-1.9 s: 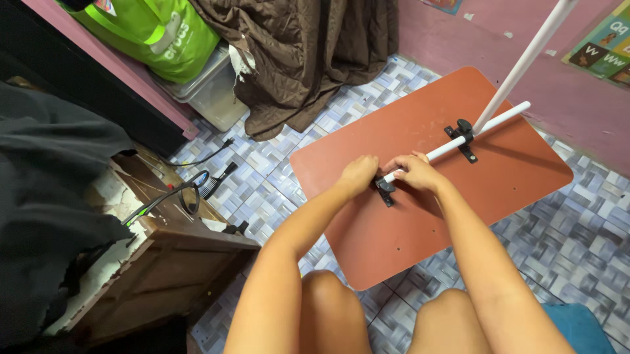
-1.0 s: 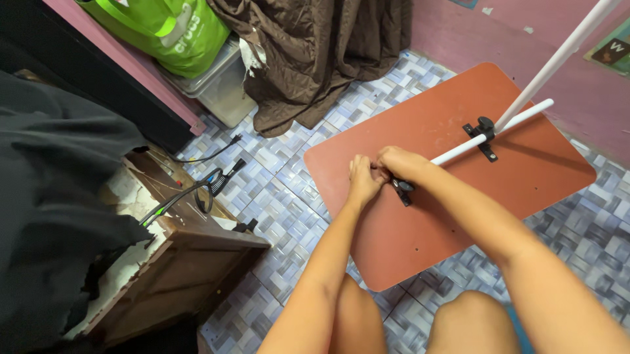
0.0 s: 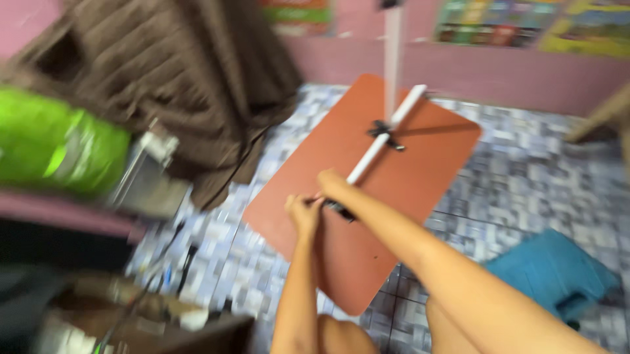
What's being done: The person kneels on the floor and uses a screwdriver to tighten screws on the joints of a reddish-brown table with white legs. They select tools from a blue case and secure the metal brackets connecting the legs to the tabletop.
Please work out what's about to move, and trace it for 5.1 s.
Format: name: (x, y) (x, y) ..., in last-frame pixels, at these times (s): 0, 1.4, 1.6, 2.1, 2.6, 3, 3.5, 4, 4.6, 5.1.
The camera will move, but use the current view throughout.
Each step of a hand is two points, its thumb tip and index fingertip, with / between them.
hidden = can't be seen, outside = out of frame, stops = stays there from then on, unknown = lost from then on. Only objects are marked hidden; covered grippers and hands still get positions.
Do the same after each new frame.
blue plastic tool case: (551, 277) (551, 277) (551, 277) (551, 277) (551, 277) (572, 316) (568, 287) (535, 257) (488, 256) (488, 256)
red and black screwdriver: hidden hidden hidden hidden hidden hidden hidden outside (577, 270) (588, 176)
left hand: (321, 199)/(312, 201) (326, 190)/(319, 192) (324, 191)/(317, 195) (316, 187)/(308, 188) (325, 185)/(318, 179) (494, 236)/(502, 227) (511, 287)/(523, 268) (471, 251)/(480, 230) (364, 228)/(371, 212) (298, 207)/(295, 194)
right hand: (322, 194)/(330, 186) outside (554, 351)/(549, 338) outside outside outside (541, 295)/(573, 312) (479, 231)/(516, 229) (556, 263)/(578, 270) (569, 184)/(588, 174)

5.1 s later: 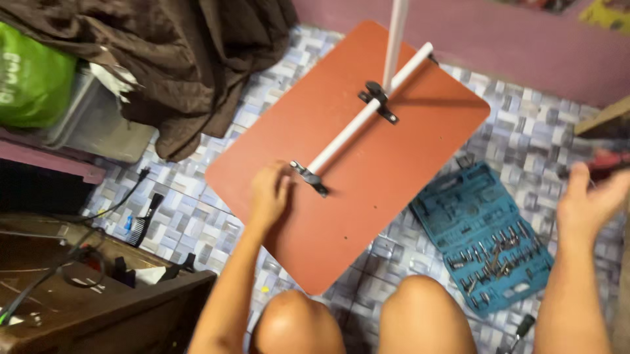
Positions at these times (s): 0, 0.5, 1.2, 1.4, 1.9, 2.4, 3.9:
red and black screwdriver: (600, 167) (427, 63) (439, 71) (523, 105) (524, 257) (537, 277) (542, 278)
left hand: (285, 177)/(283, 162) (293, 175)/(291, 156) (292, 177)/(292, 159) (291, 180)/(291, 161) (375, 147)/(378, 129) (379, 123)/(388, 105) (380, 119)/(384, 119)
right hand: (577, 173)/(599, 164) (425, 67)/(438, 51) (437, 76)/(450, 62) (511, 112)/(527, 102) (512, 250)/(521, 254) (518, 273)/(536, 281) outside

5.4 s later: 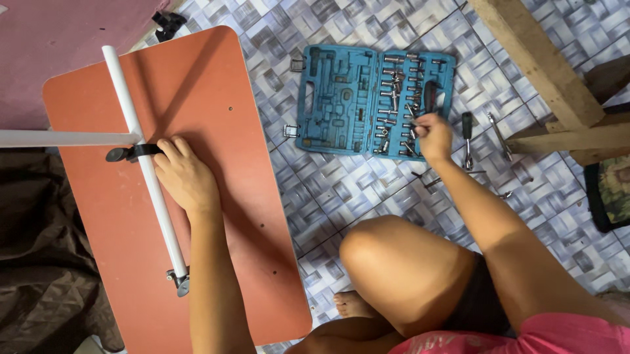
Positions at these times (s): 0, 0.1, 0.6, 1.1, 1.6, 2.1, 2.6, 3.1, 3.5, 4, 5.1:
small chrome socket: hidden hidden hidden hidden hidden hidden hidden hidden (423, 128) (409, 129) (196, 124)
small bent metal wrench: (412, 115) (417, 118) (396, 121) stops
left hand: (183, 160)/(175, 145) (183, 160)/(174, 144) (182, 161)/(172, 143) (182, 161)/(173, 144) (183, 160)/(174, 143) (182, 160)/(174, 143) (183, 161)/(174, 145) (183, 162)/(175, 146) (184, 164)/(172, 147) (183, 161)/(172, 146) (183, 177)/(159, 163)
right hand: (419, 126)/(419, 120) (424, 126)/(424, 120) (419, 114)/(421, 101) (417, 110)/(421, 97) (423, 109)/(423, 101) (423, 137)/(419, 133) (417, 130)/(415, 122) (422, 127)/(420, 124) (418, 130)/(420, 124) (402, 129)/(407, 124) (197, 125)/(189, 119)

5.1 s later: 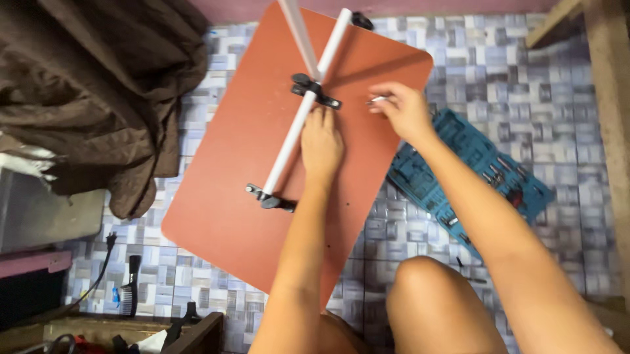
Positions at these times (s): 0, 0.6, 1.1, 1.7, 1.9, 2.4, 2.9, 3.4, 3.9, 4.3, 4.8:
small chrome socket: (377, 100) (358, 99) (344, 99) (337, 95) stops
long metal extension bar: (581, 284) (581, 284) (581, 284) (581, 284) (581, 284) (581, 284) (551, 270) (560, 291) stops
left hand: (332, 128)/(327, 107) (336, 128)/(330, 108) (340, 130)/(334, 109) (344, 127)/(347, 113) (346, 127)/(350, 113) stops
right hand: (377, 101)/(374, 94) (341, 99)/(335, 100) (339, 104)/(341, 93) (486, 256)/(489, 265) (534, 287)/(535, 300) (574, 325)/(578, 323) (524, 281)/(536, 280) (495, 251)/(516, 244) (492, 204)/(505, 203) (494, 213)/(493, 205) (495, 248)/(509, 253)

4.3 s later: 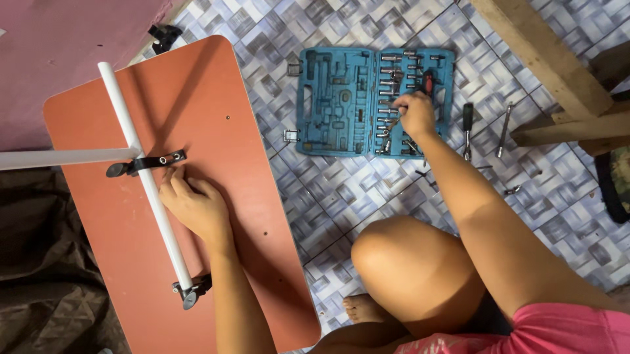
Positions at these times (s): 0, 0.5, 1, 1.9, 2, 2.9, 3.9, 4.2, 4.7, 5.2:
blue plastic tool case: (374, 102) (366, 95) (341, 68) (349, 68) (349, 68) (349, 68) (355, 87) (349, 89) (345, 91) (335, 101)
left hand: (192, 183)/(183, 168) (188, 180)/(180, 166) (195, 176)/(193, 165) (240, 141)/(223, 128) (236, 145)/(215, 132) (223, 170)/(195, 162) (230, 177)/(206, 167) (234, 172)/(213, 162) (239, 164)/(219, 153) (244, 158)/(225, 150)
right hand: (402, 109)/(396, 103) (429, 133)/(442, 128) (389, 137)/(398, 131) (447, 226)/(446, 215) (434, 227)/(432, 216) (399, 199)/(396, 190) (411, 117)/(419, 108) (402, 131)/(414, 121) (381, 154)/(388, 148) (485, 93)/(506, 77)

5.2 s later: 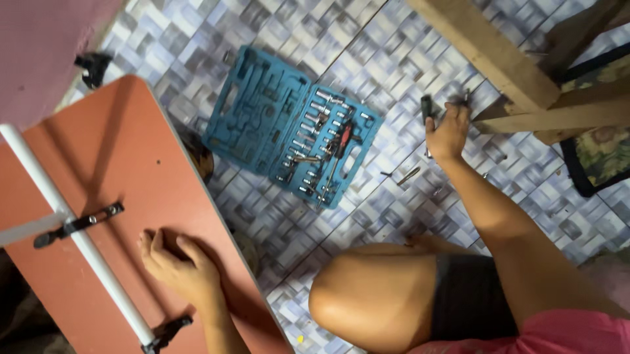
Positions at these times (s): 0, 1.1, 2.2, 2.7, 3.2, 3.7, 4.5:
small T-shaped metal socket tool: hidden hidden (281, 153) (72, 248) (122, 271) (155, 251) (194, 239)
right hand: (428, 119)/(446, 102) (489, 66)/(506, 54) (289, 159)/(277, 158) (62, 243)/(75, 242) (119, 252)/(121, 252) (158, 238)/(157, 238) (196, 231)/(194, 229)

